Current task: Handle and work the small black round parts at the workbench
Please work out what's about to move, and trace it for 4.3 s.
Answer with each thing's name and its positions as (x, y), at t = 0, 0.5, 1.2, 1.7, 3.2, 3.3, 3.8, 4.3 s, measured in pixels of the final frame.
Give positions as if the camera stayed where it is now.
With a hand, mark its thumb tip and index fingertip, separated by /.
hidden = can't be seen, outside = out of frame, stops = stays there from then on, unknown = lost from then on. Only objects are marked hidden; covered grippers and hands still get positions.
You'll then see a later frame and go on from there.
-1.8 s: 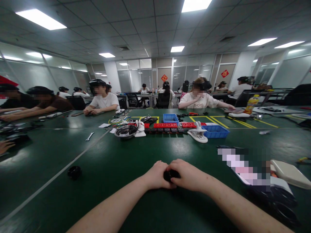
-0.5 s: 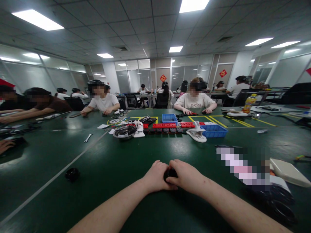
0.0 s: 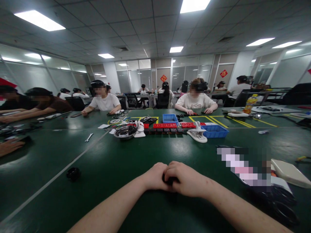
left hand: (174, 192)/(174, 178) (179, 194)/(171, 174) (176, 188)/(172, 175) (174, 190)/(174, 178) (172, 191)/(170, 181) (171, 191)/(170, 181) (177, 198)/(177, 168) (179, 193)/(175, 173)
right hand: (174, 183)/(166, 184) (169, 177)/(173, 171) (171, 177)/(171, 172) (176, 182)/(167, 185) (177, 186)/(167, 188) (177, 186)/(168, 193) (171, 173)/(169, 169) (170, 181)/(171, 173)

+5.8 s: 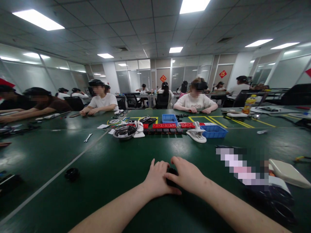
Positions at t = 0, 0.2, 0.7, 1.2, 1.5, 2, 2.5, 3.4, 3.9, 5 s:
black round ring cap: (173, 172) (172, 172) (170, 177) (170, 174) (171, 173) (171, 174) (171, 179) (175, 161) (177, 164) hidden
black round threaded base: (171, 182) (169, 180) (166, 180) (166, 180) (167, 177) (166, 177) (166, 181) (163, 166) (178, 164) (178, 164)
left hand: (182, 196)/(173, 169) (180, 188)/(169, 175) (172, 190)/(171, 177) (174, 194)/(174, 172) (177, 191)/(170, 174) (174, 188)/(171, 176) (173, 194)/(174, 175) (169, 170)/(163, 166) (171, 178)/(161, 156) (163, 190)/(161, 159)
right hand: (167, 174)/(171, 167) (168, 176)/(172, 171) (176, 185)/(165, 179) (172, 178)/(166, 177) (168, 177)/(170, 173) (171, 181)/(168, 174) (172, 182)/(165, 187) (174, 166)/(172, 159) (177, 171)/(173, 156) unknown

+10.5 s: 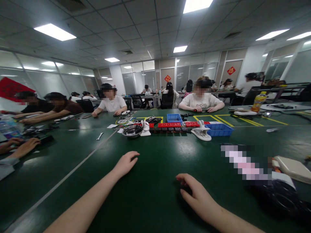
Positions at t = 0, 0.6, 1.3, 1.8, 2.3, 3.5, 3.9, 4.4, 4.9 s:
black round threaded fitting: (135, 164) (176, 163) (175, 166) (169, 168) (174, 168) (169, 170) (176, 169) (175, 170) (172, 171)
left hand: (138, 158)/(140, 155) (179, 165)/(175, 148) (177, 175)/(175, 168) (174, 181)/(174, 173) (179, 185)/(178, 164) (175, 182)/(178, 172) (181, 185)/(175, 168) (177, 179)/(176, 170) (175, 180)/(180, 168)
right hand: (184, 189)/(176, 178) (174, 170)/(170, 158) (173, 170)/(173, 165) (178, 174)/(173, 179) (175, 169)/(173, 159) (177, 177)/(170, 179) (174, 168)/(173, 159) (175, 170)/(172, 168) (178, 175)/(171, 173)

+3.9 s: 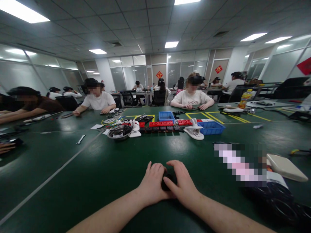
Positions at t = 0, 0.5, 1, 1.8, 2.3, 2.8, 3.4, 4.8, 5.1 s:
black round threaded fitting: (169, 180) (167, 180) (164, 183) (167, 181) (163, 182) (169, 179) (162, 181) (163, 183) (169, 181)
left hand: (175, 196)/(168, 175) (170, 189)/(169, 178) (168, 190)/(173, 175) (168, 188)/(168, 179) (168, 191)/(171, 177) (172, 190)/(169, 177) (168, 195)/(168, 184) (169, 197)/(170, 180) (173, 200)/(167, 176)
right hand: (166, 178)/(166, 166) (168, 179)/(164, 177) (171, 188)/(162, 186) (169, 184)/(165, 179) (173, 188)/(164, 190) (166, 178)/(167, 177) (172, 188)/(169, 198) (173, 188)/(163, 189) (166, 181)/(167, 176)

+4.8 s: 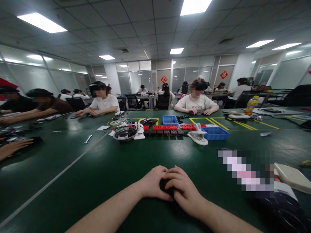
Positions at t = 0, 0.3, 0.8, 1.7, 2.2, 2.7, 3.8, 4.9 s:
right hand: (177, 191)/(166, 191) (170, 184)/(171, 179) (172, 185)/(170, 182) (168, 185)/(171, 181) (168, 184)/(170, 183) (175, 198)/(168, 206) (169, 185)/(170, 182) (167, 185)/(172, 181)

